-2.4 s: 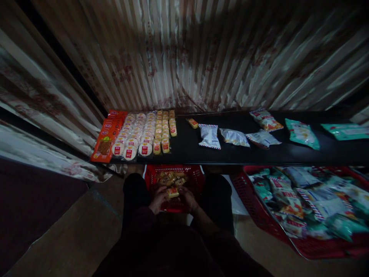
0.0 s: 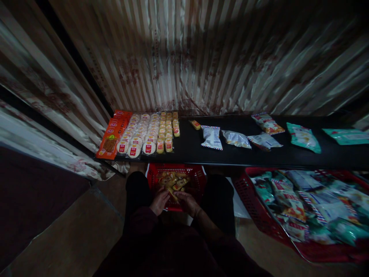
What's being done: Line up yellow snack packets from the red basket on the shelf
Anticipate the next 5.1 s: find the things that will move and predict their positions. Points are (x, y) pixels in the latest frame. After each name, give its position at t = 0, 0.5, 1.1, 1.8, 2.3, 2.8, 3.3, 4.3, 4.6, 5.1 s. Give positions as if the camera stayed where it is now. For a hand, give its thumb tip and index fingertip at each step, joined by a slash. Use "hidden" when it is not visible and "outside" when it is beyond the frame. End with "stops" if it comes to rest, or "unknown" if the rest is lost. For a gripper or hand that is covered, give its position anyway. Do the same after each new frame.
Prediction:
small yellow snack packet with red label: (172, 193) (171, 194) (170, 194) (171, 194) (173, 193) (174, 194) (175, 194) (178, 189) (179, 186) (180, 179)
left hand: (168, 191)/(166, 187) (169, 193)/(167, 189) (170, 195)/(169, 190) (170, 194)/(169, 189) (170, 192)/(170, 186) (169, 193)/(170, 188) (170, 194)/(171, 189) (176, 192)/(177, 188) (176, 193)/(177, 187) (177, 188)/(178, 181)
right hand: (176, 194)/(175, 194) (177, 194)/(175, 191) (177, 193)/(176, 189) (178, 192)/(175, 189) (176, 194)/(174, 191) (177, 193)/(175, 193) (178, 194)/(175, 193) (180, 190)/(177, 190) (179, 190)/(177, 188) (182, 183)/(180, 179)

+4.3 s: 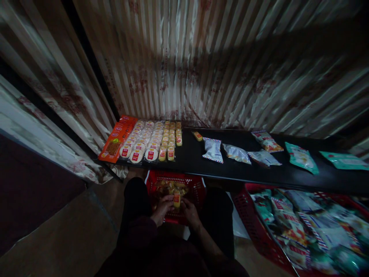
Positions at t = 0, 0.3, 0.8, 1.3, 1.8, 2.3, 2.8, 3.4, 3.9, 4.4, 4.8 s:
small yellow snack packet with red label: (177, 199) (178, 195) (180, 188) (182, 177) (184, 167) (184, 159) (184, 153) (183, 148) (182, 145) stops
left hand: (175, 202)/(175, 198) (175, 203)/(176, 197) (176, 198)/(177, 190) (178, 186)/(180, 180) (179, 177)/(182, 169) (179, 171)/(182, 163) (181, 167)/(185, 159) (184, 159)/(187, 154) (184, 155)/(187, 150) (185, 154)/(185, 148) (185, 153)/(184, 148)
right hand: (179, 200)/(176, 200) (178, 200)/(176, 197) (181, 192)/(180, 189) (183, 183)/(183, 179) (186, 172)/(185, 168) (185, 164)/(184, 161) (185, 157)/(185, 155) (185, 152)/(184, 150) (184, 149)/(183, 147) stops

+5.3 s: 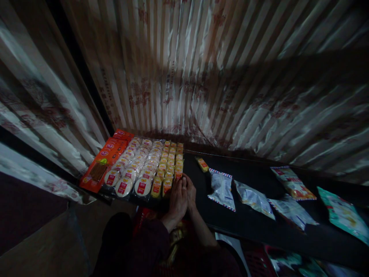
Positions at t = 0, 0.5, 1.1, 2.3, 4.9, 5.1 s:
left hand: (188, 185)/(188, 176) (187, 182)/(189, 172) (184, 190)/(180, 181) (186, 214)/(190, 206) (158, 244)/(159, 235) unknown
right hand: (184, 179)/(181, 175) (187, 176)/(184, 171) (189, 168)/(185, 163) (188, 192)/(187, 187) unknown

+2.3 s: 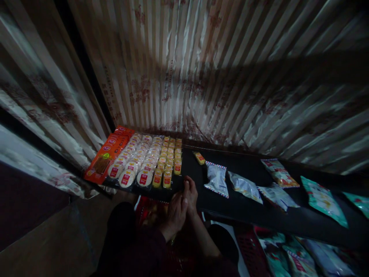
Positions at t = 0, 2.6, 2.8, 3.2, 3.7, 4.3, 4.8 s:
small yellow snack packet with red label: hidden hidden hidden (164, 230) (163, 234) (161, 237) (159, 242)
left hand: (185, 199)/(188, 193) (159, 230)/(160, 222) unknown

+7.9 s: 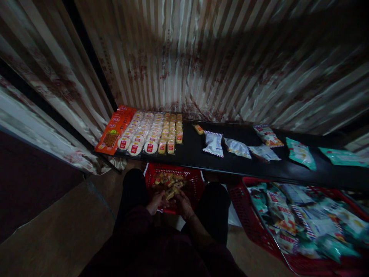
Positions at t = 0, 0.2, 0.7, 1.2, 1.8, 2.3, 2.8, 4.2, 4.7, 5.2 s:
small yellow snack packet with red label: (170, 195) (171, 195) (171, 197) (169, 193) (168, 194) (167, 193) (167, 191) (175, 184) (177, 180) (178, 174)
left hand: (167, 190)/(168, 193) (169, 192)/(168, 193) (171, 195)/(168, 193) (169, 193)/(171, 195) (167, 190)/(170, 194) (166, 191)/(167, 192) (165, 191)/(166, 189) (173, 186)/(173, 183) (173, 184)/(174, 179) (174, 180)/(175, 174)
right hand: (175, 193)/(175, 189) (174, 194)/(175, 190) (173, 195)/(175, 192) (173, 194)/(173, 191) (173, 194)/(173, 191) (172, 195)/(172, 191) (172, 195)/(171, 191) (177, 188)/(178, 184) (178, 185)/(180, 181) (180, 180)/(181, 175)

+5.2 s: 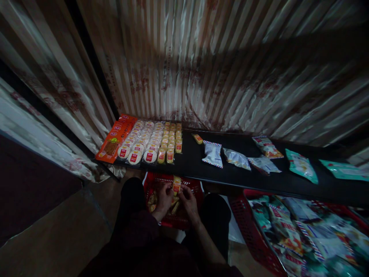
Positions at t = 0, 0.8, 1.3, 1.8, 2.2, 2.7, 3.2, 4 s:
small yellow snack packet with red label: (176, 185) (180, 169) (182, 162) (182, 156) (181, 153) (181, 151) stops
left hand: (172, 191)/(173, 185) (173, 177)/(177, 171) (177, 171)/(180, 164) (180, 167)/(180, 159) (181, 167)/(182, 157) (181, 166)/(184, 156) (181, 166)/(184, 156) (182, 166)/(182, 155)
right hand: (178, 191)/(180, 186) (183, 174)/(184, 171) (185, 165)/(186, 162) (184, 160)/(186, 155) (184, 157)/(185, 152) (184, 155)/(185, 151) stops

